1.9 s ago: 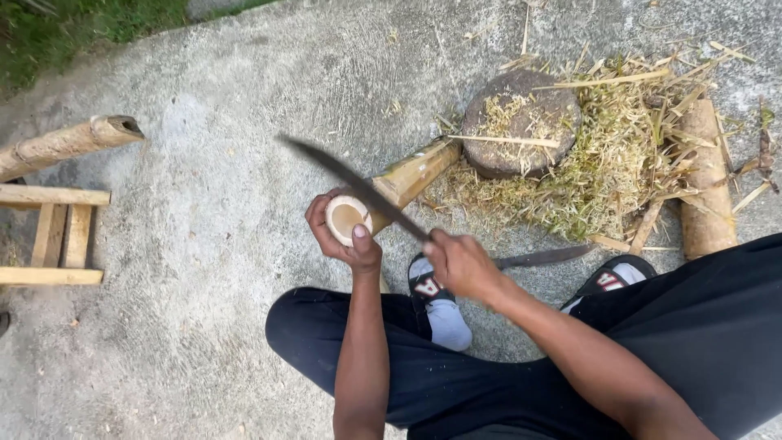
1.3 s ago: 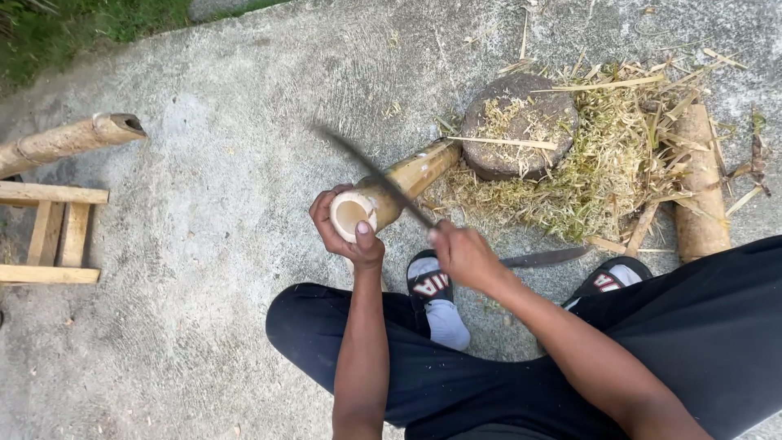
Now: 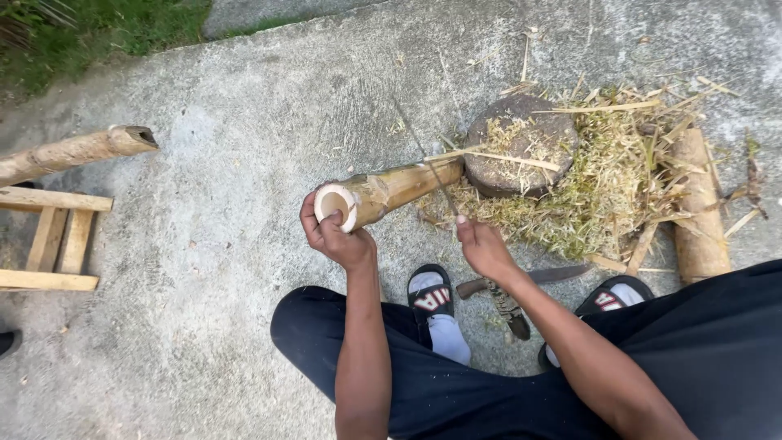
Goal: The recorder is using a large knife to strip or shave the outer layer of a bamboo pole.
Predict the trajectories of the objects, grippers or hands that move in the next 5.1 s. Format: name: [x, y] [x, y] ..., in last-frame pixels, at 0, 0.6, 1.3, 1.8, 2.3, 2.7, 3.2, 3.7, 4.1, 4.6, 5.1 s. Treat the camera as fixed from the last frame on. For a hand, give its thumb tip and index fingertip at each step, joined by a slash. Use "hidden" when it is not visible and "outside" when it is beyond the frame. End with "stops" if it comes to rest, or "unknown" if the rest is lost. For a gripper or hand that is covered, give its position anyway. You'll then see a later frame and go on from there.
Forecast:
hollow green-yellow bamboo pole: [389, 189] [401, 191] [401, 185] [404, 188] [398, 187] [396, 192] [393, 197] [409, 190] stops
large machete with long dark blade: [437, 178] [391, 193] [383, 192] [384, 197] [384, 193] [410, 186] [453, 188] [397, 189] [397, 183] [403, 184] [421, 179]
left hand: [336, 216]/[316, 194] [350, 226]/[336, 196] [357, 220]/[338, 195] [359, 223]/[340, 199] [355, 223]/[337, 199] [352, 224]/[333, 198] [339, 212]/[328, 185] [357, 211]/[347, 198] [364, 212]/[357, 200] stops
right hand: [463, 212]/[464, 235] [435, 238]/[436, 255] [427, 250]/[428, 261] [433, 236]/[439, 252] [433, 241]/[441, 254] [444, 222]/[447, 239] [472, 218]/[474, 247] [440, 245]/[446, 263] [447, 239]/[448, 259] [449, 238]/[453, 257] [460, 234]/[461, 257]

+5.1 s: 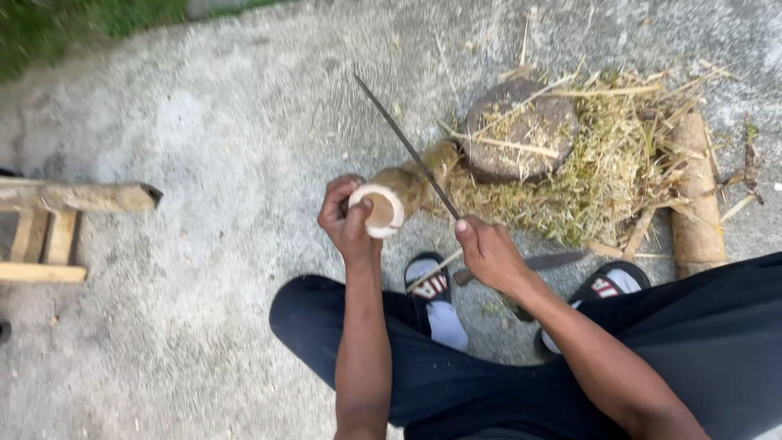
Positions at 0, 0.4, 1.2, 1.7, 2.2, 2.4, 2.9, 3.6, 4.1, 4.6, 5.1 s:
large machete with long dark blade: [423, 167] [471, 176] [386, 188] [406, 175] [396, 185] [397, 184] [422, 171] [397, 183] [396, 181] [405, 181] [396, 185]
left hand: [364, 207]/[358, 189] [349, 193]/[338, 177] [370, 210]/[354, 191] [378, 216]/[364, 193] [372, 217]/[361, 192] [364, 217]/[350, 192] [365, 217]/[353, 192] [366, 219]/[346, 198] [370, 217]/[350, 198] [369, 221]/[348, 200] [371, 222]/[349, 205]
right hand: [462, 224]/[463, 247] [482, 204]/[481, 236] [447, 236]/[449, 248] [453, 229]/[458, 245] [451, 234]/[453, 248] [448, 236]/[448, 249] [457, 223]/[456, 242] [445, 235]/[448, 251] stops

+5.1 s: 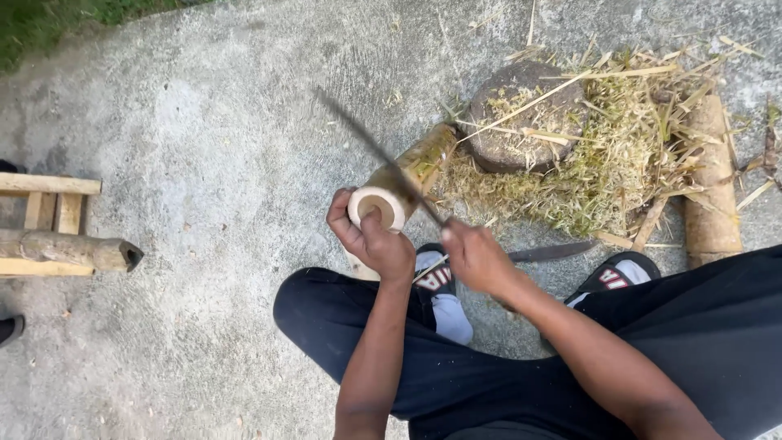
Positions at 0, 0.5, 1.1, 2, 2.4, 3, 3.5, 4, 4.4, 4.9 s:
large machete with long dark blade: [397, 174] [428, 167] [389, 177] [417, 168] [448, 172] [386, 181] [394, 181] [393, 178] [418, 167] [472, 174]
left hand: [372, 213]/[349, 196] [359, 215]/[336, 194] [362, 213]/[336, 191] [359, 211]/[336, 191] [356, 214]/[332, 193] [355, 214]/[330, 195] [353, 212]/[326, 194] [359, 213]/[335, 193] [356, 214]/[332, 192] [353, 209]/[328, 192]
right hand: [444, 226]/[452, 243] [460, 208]/[463, 230] [440, 229]/[447, 246] [449, 212]/[456, 229] [469, 210]/[472, 228] [439, 231]/[444, 243] [445, 226]/[446, 246] [438, 223]/[444, 233] [450, 216]/[454, 234] [484, 203]/[484, 227]

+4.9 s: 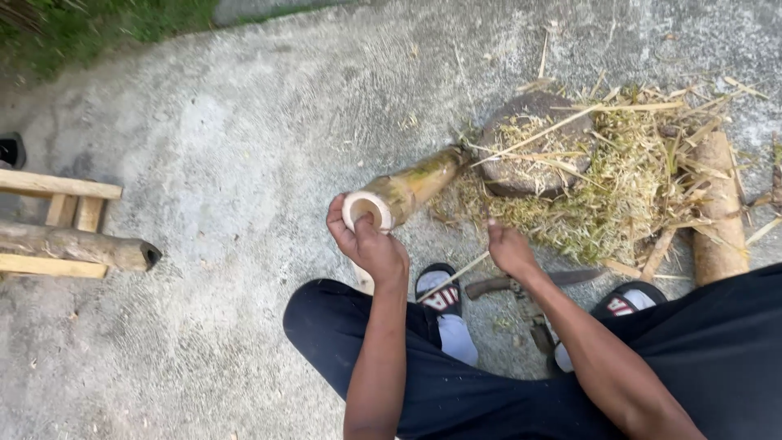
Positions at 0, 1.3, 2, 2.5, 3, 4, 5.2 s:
hollow green-yellow bamboo pole: [408, 189] [421, 183] [421, 180] [423, 183] [422, 179] [422, 183] [416, 188]
large machete with long dark blade: [480, 191] [405, 185] [414, 178] [436, 169] [404, 181] [406, 185] [425, 182]
left hand: [365, 215]/[342, 198] [373, 209]/[355, 193] [381, 205]/[361, 187] [380, 210]/[362, 192] [376, 211]/[358, 197] [378, 213]/[362, 197] [372, 220]/[351, 205]
right hand: [490, 219]/[490, 243] [451, 240]/[456, 253] [457, 234]/[457, 250] [468, 219]/[469, 241] [446, 239]/[453, 252] [451, 229]/[453, 242] [460, 228]/[462, 252]

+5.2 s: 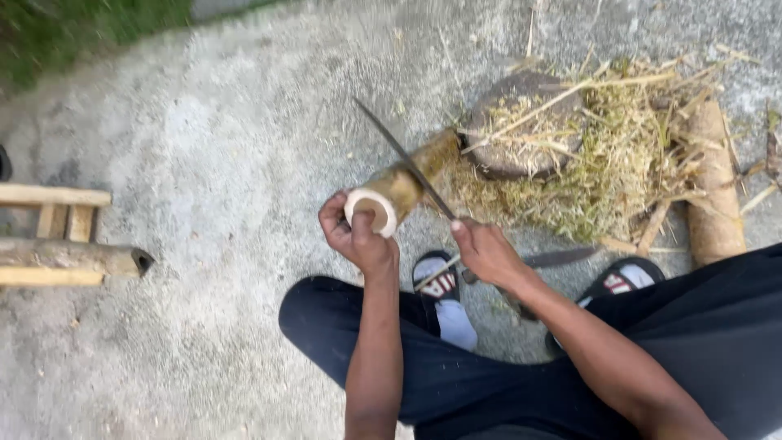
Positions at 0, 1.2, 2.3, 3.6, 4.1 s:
hollow green-yellow bamboo pole: [408, 181] [416, 177] [417, 163] stops
large machete with long dark blade: [418, 175] [482, 153] [385, 175] [390, 176] [388, 182]
left hand: [365, 215]/[342, 200] [375, 184]/[364, 169] [375, 197]/[362, 182] [380, 198]/[365, 181] [379, 204]/[359, 190]
right hand: [454, 220]/[458, 244] [484, 193]/[486, 208] [444, 221]/[446, 206] [453, 217]/[453, 207] [445, 226]/[446, 214]

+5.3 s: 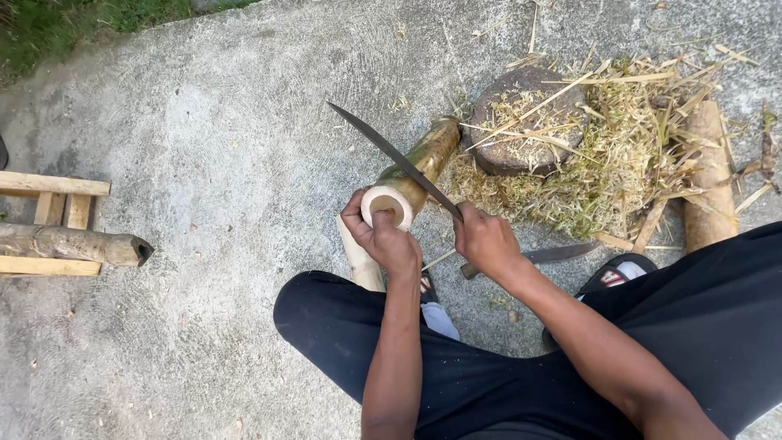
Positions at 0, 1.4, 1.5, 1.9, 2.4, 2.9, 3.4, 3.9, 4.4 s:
large machete with long dark blade: [415, 175] [396, 185] [409, 174] [405, 178] [434, 159] [402, 180] [390, 181] [413, 174] [395, 186]
right hand: [456, 226]/[458, 217] [447, 229]/[451, 221] [454, 224]/[455, 220] [451, 220]/[453, 219] [467, 209]/[470, 210] [455, 228]/[456, 225] [457, 224]/[457, 221] [460, 222]/[464, 217] [452, 232]/[455, 225]

